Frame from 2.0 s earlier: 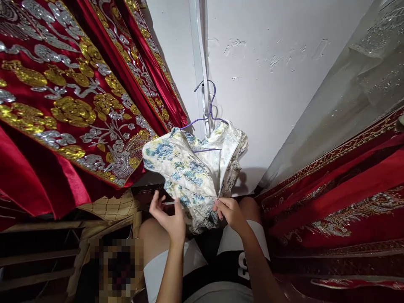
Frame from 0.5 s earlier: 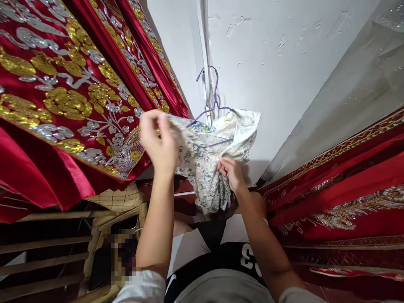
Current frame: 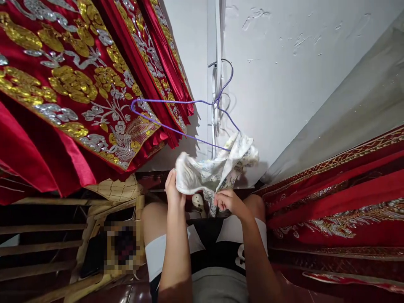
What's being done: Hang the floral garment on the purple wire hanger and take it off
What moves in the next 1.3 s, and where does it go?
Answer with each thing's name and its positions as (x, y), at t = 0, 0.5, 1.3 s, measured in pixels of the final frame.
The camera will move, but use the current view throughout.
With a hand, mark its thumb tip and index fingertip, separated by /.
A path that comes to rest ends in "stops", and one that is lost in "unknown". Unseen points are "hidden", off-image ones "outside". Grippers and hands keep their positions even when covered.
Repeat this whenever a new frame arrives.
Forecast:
white floral garment: (216, 173) (227, 205) (202, 178)
left hand: (177, 169)/(178, 170) (230, 195)/(235, 188) (168, 174)/(165, 180)
right hand: (213, 196)/(216, 209) (236, 170)/(215, 185) (229, 148)/(223, 147)

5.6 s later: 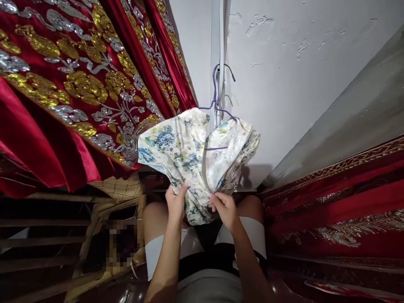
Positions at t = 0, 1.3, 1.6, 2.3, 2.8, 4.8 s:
white floral garment: (199, 164) (209, 160) (201, 160) (218, 213) (206, 184) (234, 150)
purple wire hanger: (215, 109) (212, 108) (212, 108) (212, 108) (212, 108) (191, 102)
left hand: (187, 186)/(181, 181) (189, 121)/(191, 125) unknown
right hand: (211, 194)/(211, 206) (216, 150)/(216, 159) (213, 187)/(213, 197) (217, 194)/(216, 202) (226, 150)/(218, 144) (333, 97)/(264, 103)

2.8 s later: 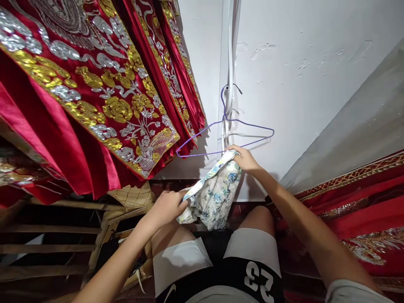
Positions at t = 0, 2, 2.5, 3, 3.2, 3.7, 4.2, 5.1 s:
white floral garment: (215, 192) (243, 159) (158, 234) (214, 156) (209, 169) (216, 172) stops
purple wire hanger: (225, 122) (203, 114) (176, 170) (250, 100) (228, 118) (234, 124) stops
left hand: (185, 200)/(186, 203) (188, 136)/(189, 134) (202, 138)/(210, 142) (185, 175)/(197, 170) (207, 193)/(201, 182) (221, 206)/(215, 194) (220, 208)/(212, 194) (216, 204)/(207, 194)
right hand: (234, 158)/(226, 152) (338, 112)/(271, 116) (218, 196)/(214, 163) (260, 150)/(279, 119) (248, 162)/(256, 129) (226, 204)/(231, 213) (232, 202)/(234, 212) (231, 204)/(234, 212)

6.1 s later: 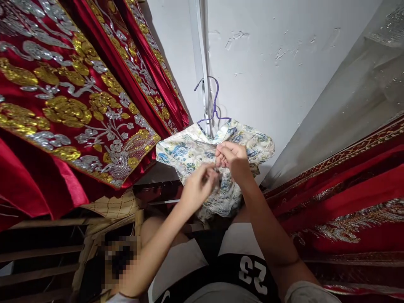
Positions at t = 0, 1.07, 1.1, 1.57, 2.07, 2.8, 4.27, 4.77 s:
white floral garment: (213, 162) (217, 179) (217, 181) (208, 211) (203, 193) (213, 181) hidden hidden
left hand: (217, 184)/(220, 182) (176, 178)/(180, 182) (178, 178)/(181, 183) (211, 186)/(219, 178) (190, 198)/(181, 203) (183, 144)/(186, 134) unknown
right hand: (216, 143)/(217, 155) (222, 196)/(227, 207) (221, 198)/(227, 209) (209, 200)/(205, 194) (218, 150)/(216, 151) (250, 162)/(242, 149) (263, 293)/(218, 228) (228, 203)/(224, 211)

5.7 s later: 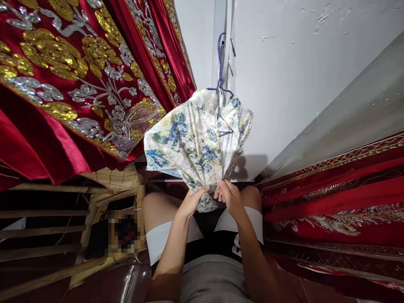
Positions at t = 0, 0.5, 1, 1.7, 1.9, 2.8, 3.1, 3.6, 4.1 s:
white floral garment: (199, 147) (197, 148) (215, 143) (203, 145) (205, 148) (217, 143) (225, 157) (225, 189) (205, 169)
left hand: (210, 186)/(211, 184) (203, 184)/(203, 178) (213, 192)/(214, 185) (219, 190)/(219, 194) (211, 174)/(211, 174) (155, 135)/(164, 136) (195, 167)/(200, 170) (217, 180)/(220, 184) (170, 167)/(164, 170)
right hand: (219, 181)/(217, 193) (218, 188)/(219, 199) (214, 193)/(214, 202) (231, 120)/(232, 128) (227, 109)/(229, 115) (220, 163)/(222, 169) (224, 181)/(224, 188) (224, 179)/(221, 175) (238, 139)/(228, 137)

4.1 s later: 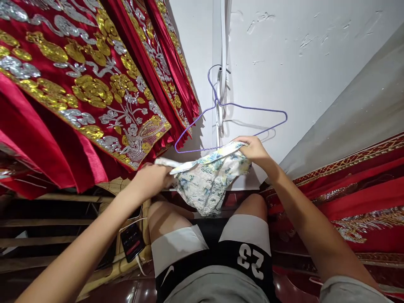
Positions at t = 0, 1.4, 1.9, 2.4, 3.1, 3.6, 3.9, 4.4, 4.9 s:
white floral garment: (208, 177) (226, 157) (170, 222) (212, 150) (213, 164) (216, 159) (217, 159) (223, 160) (223, 158)
purple wire hanger: (218, 108) (211, 100) (156, 161) (252, 86) (229, 109) stops
left hand: (176, 175)/(170, 178) (184, 119)/(181, 123) (188, 121)/(196, 144) unknown
right hand: (238, 148)/(229, 146) (309, 111)/(272, 114) (212, 179)/(211, 142) (268, 135)/(281, 112) (226, 186)/(226, 195) (220, 187)/(220, 197) (235, 116)/(234, 127) (226, 138)/(227, 149) (227, 182)/(227, 193)

